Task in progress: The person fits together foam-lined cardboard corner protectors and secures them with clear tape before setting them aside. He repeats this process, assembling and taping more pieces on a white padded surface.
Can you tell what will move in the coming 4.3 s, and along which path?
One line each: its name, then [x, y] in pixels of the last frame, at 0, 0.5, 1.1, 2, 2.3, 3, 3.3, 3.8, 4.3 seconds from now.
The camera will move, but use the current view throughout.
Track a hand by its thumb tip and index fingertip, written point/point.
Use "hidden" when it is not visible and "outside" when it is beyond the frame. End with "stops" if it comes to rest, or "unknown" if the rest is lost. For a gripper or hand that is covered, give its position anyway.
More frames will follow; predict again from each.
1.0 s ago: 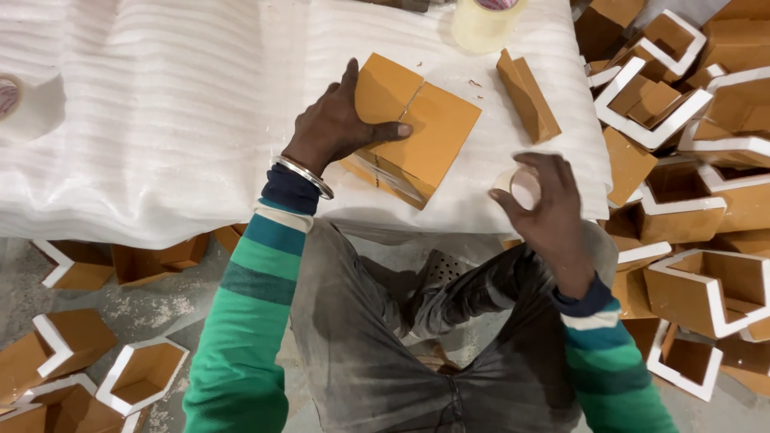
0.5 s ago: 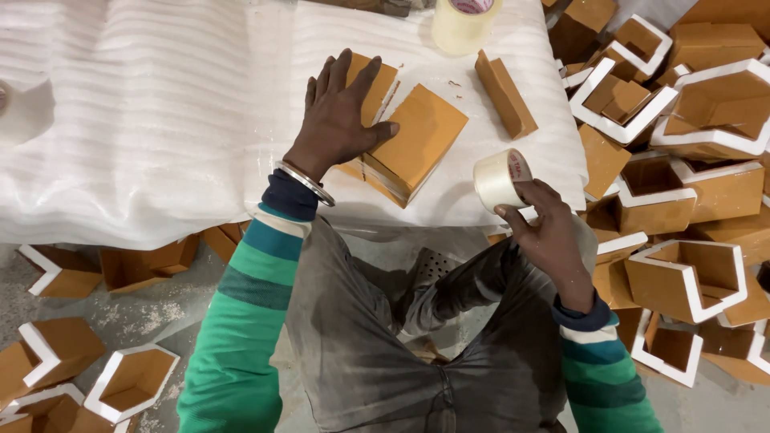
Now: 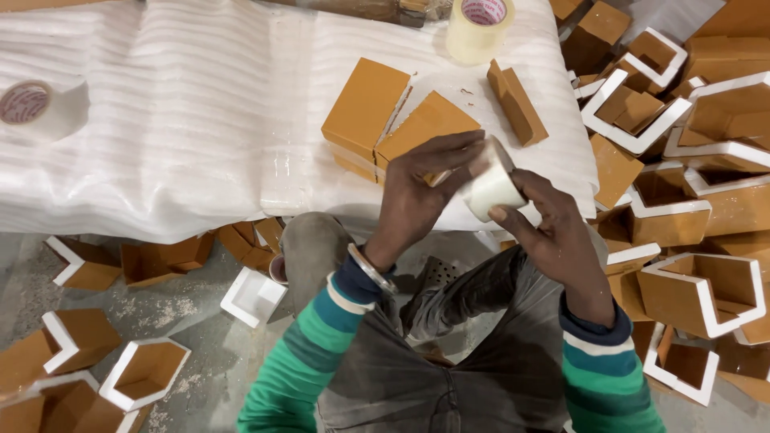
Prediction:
clear tape roll with red-printed core: [491, 183] [498, 177] [477, 158] [476, 155] [474, 156] [479, 185] [484, 190] [485, 205] hidden
left hand: [489, 176]/[485, 142] [338, 43]/[339, 56] [335, 68]/[339, 85] [408, 126]/[363, 85] [402, 141]/[363, 87] [504, 151]/[497, 108] [485, 148]/[480, 137] [486, 151]/[481, 145] [483, 154]/[482, 147]
right hand: [490, 211]/[492, 183] [489, 166]/[491, 165] [488, 141]/[488, 149] [494, 134]/[490, 148] [487, 139]/[486, 149] [470, 159]/[469, 147] [482, 160]/[479, 145] [472, 173]/[475, 168] [482, 170]/[487, 172]

